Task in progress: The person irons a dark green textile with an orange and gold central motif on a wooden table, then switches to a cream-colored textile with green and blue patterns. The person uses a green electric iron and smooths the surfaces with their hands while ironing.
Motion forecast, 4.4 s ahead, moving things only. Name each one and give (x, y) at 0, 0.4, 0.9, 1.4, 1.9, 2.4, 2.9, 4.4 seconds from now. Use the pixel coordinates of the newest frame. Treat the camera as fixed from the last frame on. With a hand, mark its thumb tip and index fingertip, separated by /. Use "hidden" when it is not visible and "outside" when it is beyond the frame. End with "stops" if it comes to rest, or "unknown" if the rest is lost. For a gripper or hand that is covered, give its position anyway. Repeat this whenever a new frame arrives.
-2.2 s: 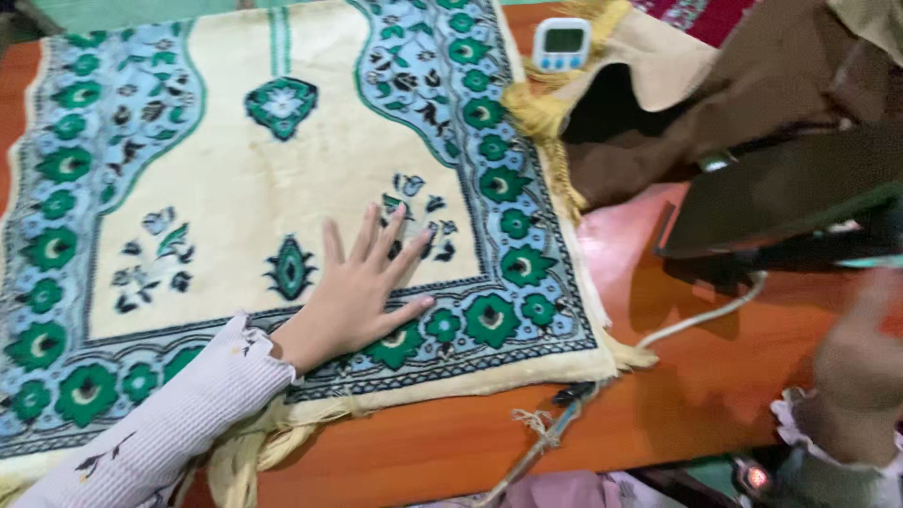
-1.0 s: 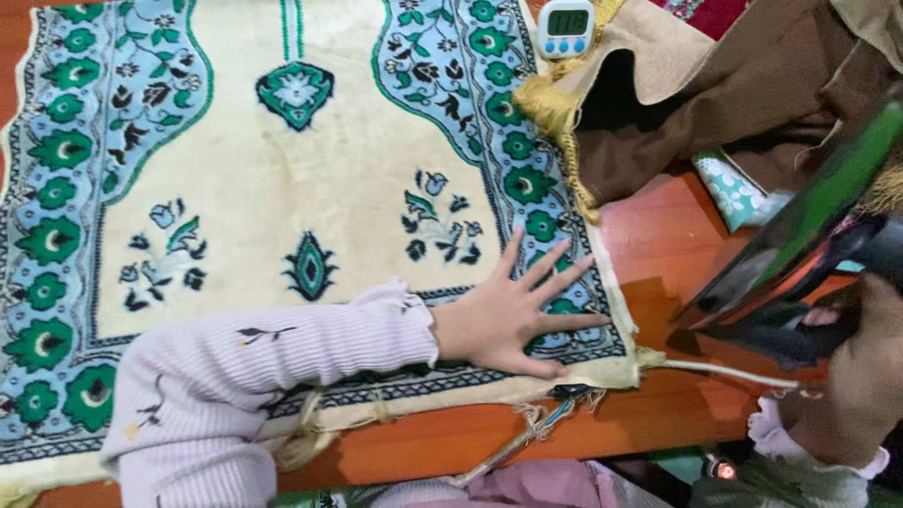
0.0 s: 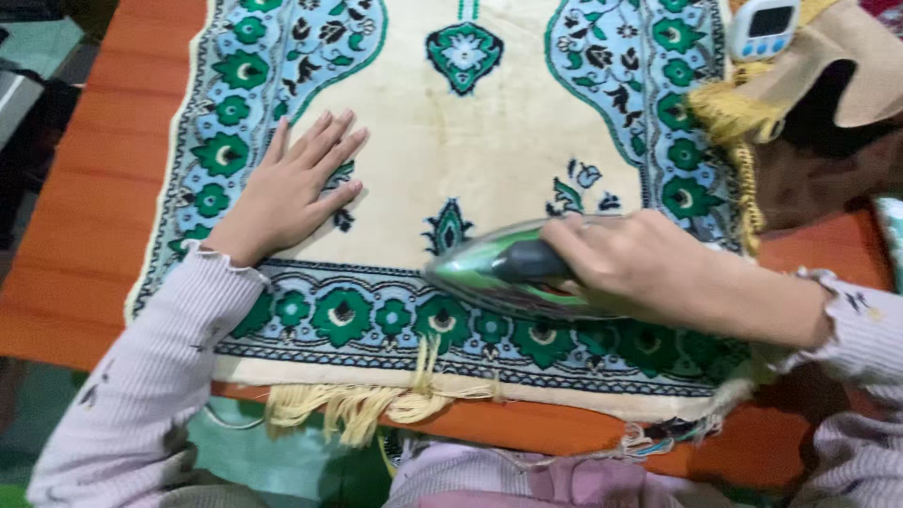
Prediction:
green electric iron: (543, 271) (519, 238) (530, 81) (520, 106) (447, 272) (444, 227) (513, 112) (562, 105)
left hand: (359, 188)/(365, 128) (356, 187)/(356, 126) (357, 193)/(356, 129) (343, 184)/(343, 127) (327, 167)/(321, 119) (328, 166)/(318, 113) (335, 169)/(319, 109) (335, 175)/(327, 121)
right hand: (549, 278)/(552, 237) (500, 228)/(514, 184) (492, 64)/(505, 24) (499, 76)/(495, 20) (429, 271)/(421, 229) (429, 218)/(421, 175) (491, 78)/(512, 17) (581, 105)/(595, 51)

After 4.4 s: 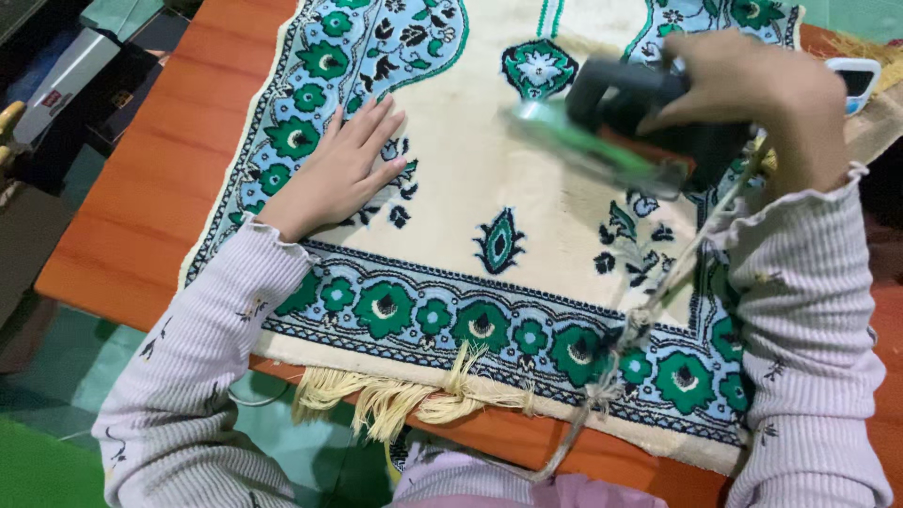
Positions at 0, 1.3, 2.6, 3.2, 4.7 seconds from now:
green electric iron: (628, 124) (478, 295) (565, 161) (681, 179) (493, 188)
left hand: (400, 164)/(399, 111) (402, 183)/(396, 126) (384, 184)/(390, 135) (519, 330)/(553, 292) (388, 105)/(381, 61)
right hand: (650, 126)/(672, 74) (525, 291)/(477, 250) (620, 137)/(613, 92) (753, 175)/(764, 133) (509, 207)/(498, 122)

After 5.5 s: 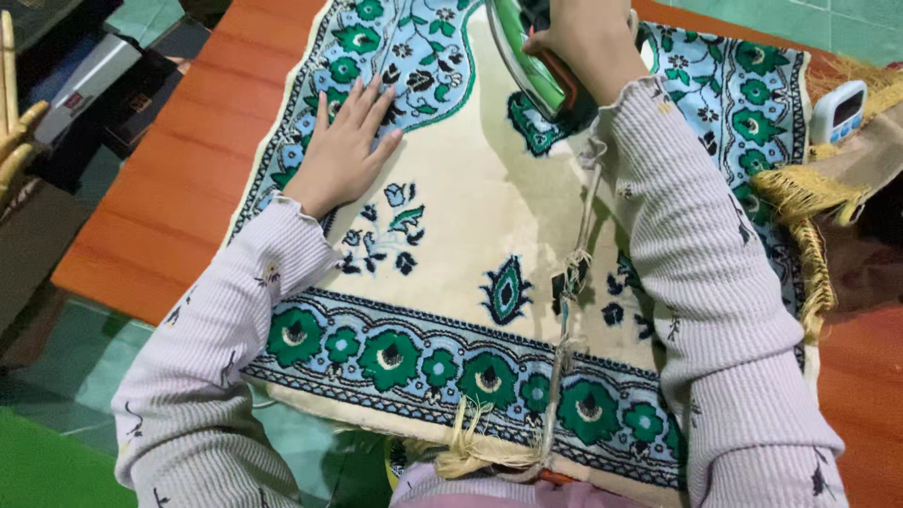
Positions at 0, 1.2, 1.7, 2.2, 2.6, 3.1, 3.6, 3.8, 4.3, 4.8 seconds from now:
green electric iron: (543, 59) (568, 133) (551, 72) (646, 230) (626, 156) (614, 78) (678, 245) (672, 240) (644, 94) (658, 121)
left hand: (396, 135)/(388, 87) (466, 209)/(484, 148) stops
right hand: (524, 51)/(561, 11) (560, 144)/(606, 53) (546, 71)/(585, 1) (625, 233)/(707, 146) (608, 159)/(684, 64) (610, 72)/(664, 2) (659, 243)/(756, 162) (656, 238)/(748, 154) (634, 86)/(684, 43) (639, 114)/(726, 31)

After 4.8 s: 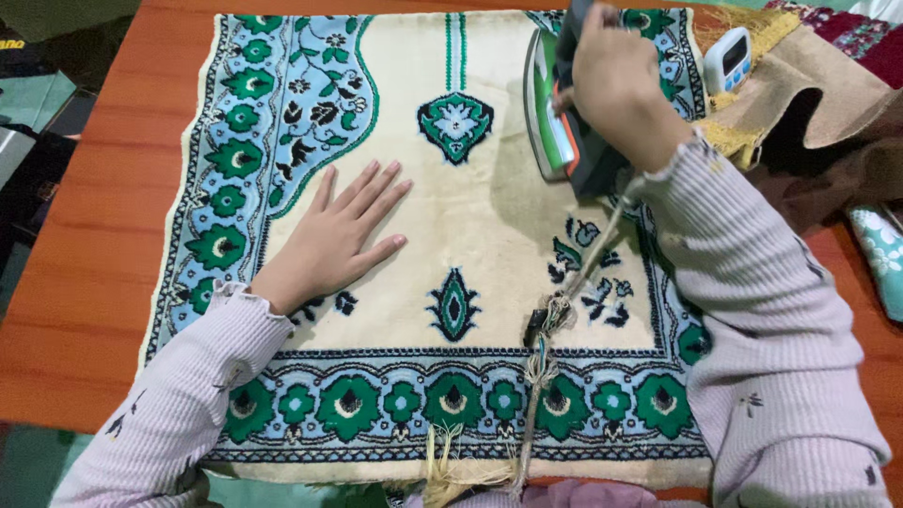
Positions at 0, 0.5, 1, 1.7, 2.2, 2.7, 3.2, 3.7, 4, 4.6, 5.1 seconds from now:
green electric iron: (571, 110) (582, 229) (526, 113) (538, 110) (578, 282) (551, 231) (496, 101) (487, 215) (418, 328) (331, 207) (322, 122)
right hand: (552, 107)/(614, 13) (564, 236)/(628, 142) (512, 107)/(554, 30) (520, 100)/(568, 18) (577, 297)/(623, 203) (538, 245)/(587, 149) (485, 98)/(509, 24) (492, 228)/(496, 139) (454, 319)/(394, 276) (359, 209)/(282, 148) (310, 111)/(274, 37)

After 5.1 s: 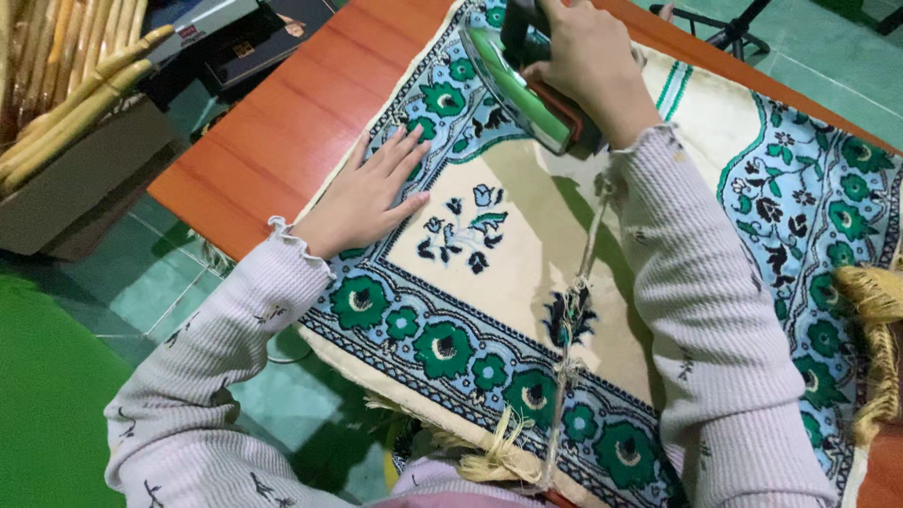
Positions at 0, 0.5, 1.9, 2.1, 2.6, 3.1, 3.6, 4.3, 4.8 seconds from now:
green electric iron: (533, 87) (527, 212) hidden hidden (652, 231) (641, 270) (579, 138) (577, 105) (676, 279)
left hand: (423, 197)/(424, 141) (415, 186)/(417, 140) (426, 191)/(427, 138) (428, 192)/(427, 137) (430, 190)/(424, 137) (511, 211)/(517, 146) stops
right hand: (528, 74)/outside (526, 219)/(505, 142) unknown

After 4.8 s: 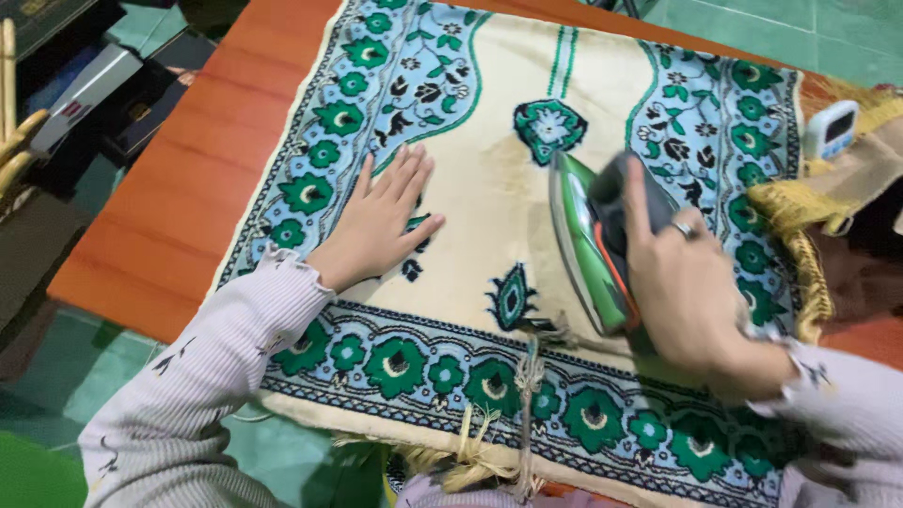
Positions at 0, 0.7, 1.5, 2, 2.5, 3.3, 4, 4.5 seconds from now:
green electric iron: (607, 243) (639, 270) (501, 83) (561, 174) (621, 296) (571, 200) (669, 232) (665, 301)
cream prayer mat with green and blue patterns: (528, 219) (528, 219) (528, 219) (528, 219) (528, 219) (528, 219) (446, 190) (438, 194)
left hand: (438, 220)/(427, 157) (434, 213)/(423, 151) (430, 214)/(421, 153) (431, 213)/(422, 153) (430, 211)/(419, 152) (435, 219)/(420, 154) (341, 198)/(340, 136) (500, 167)/(505, 114)
right hand: (670, 250)/(639, 162) (704, 270)/(665, 190) (518, 36)/(513, 21) (606, 158)/(569, 75) (687, 321)/(625, 230) (630, 171)/(571, 116) (724, 225)/(696, 150) (726, 308)/(693, 227)

